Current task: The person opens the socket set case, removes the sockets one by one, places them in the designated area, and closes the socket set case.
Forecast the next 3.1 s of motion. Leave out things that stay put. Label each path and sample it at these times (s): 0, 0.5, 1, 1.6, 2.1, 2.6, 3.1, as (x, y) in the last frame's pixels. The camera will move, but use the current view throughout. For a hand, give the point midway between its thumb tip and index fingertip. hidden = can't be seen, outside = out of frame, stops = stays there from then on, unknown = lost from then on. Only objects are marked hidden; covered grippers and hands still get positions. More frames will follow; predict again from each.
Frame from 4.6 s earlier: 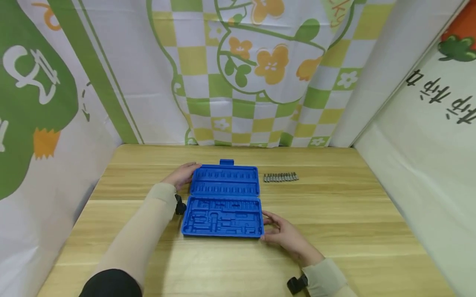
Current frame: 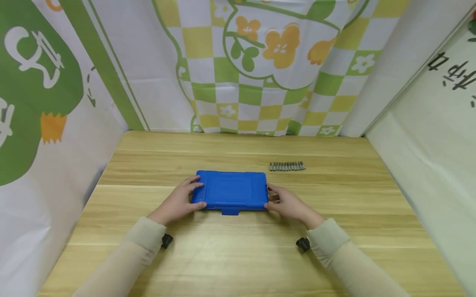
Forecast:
left hand: (210, 193) (221, 194) (225, 194) (229, 191) stops
right hand: (268, 192) (256, 195) (248, 196) (242, 193) (241, 192) (243, 187) (243, 188)

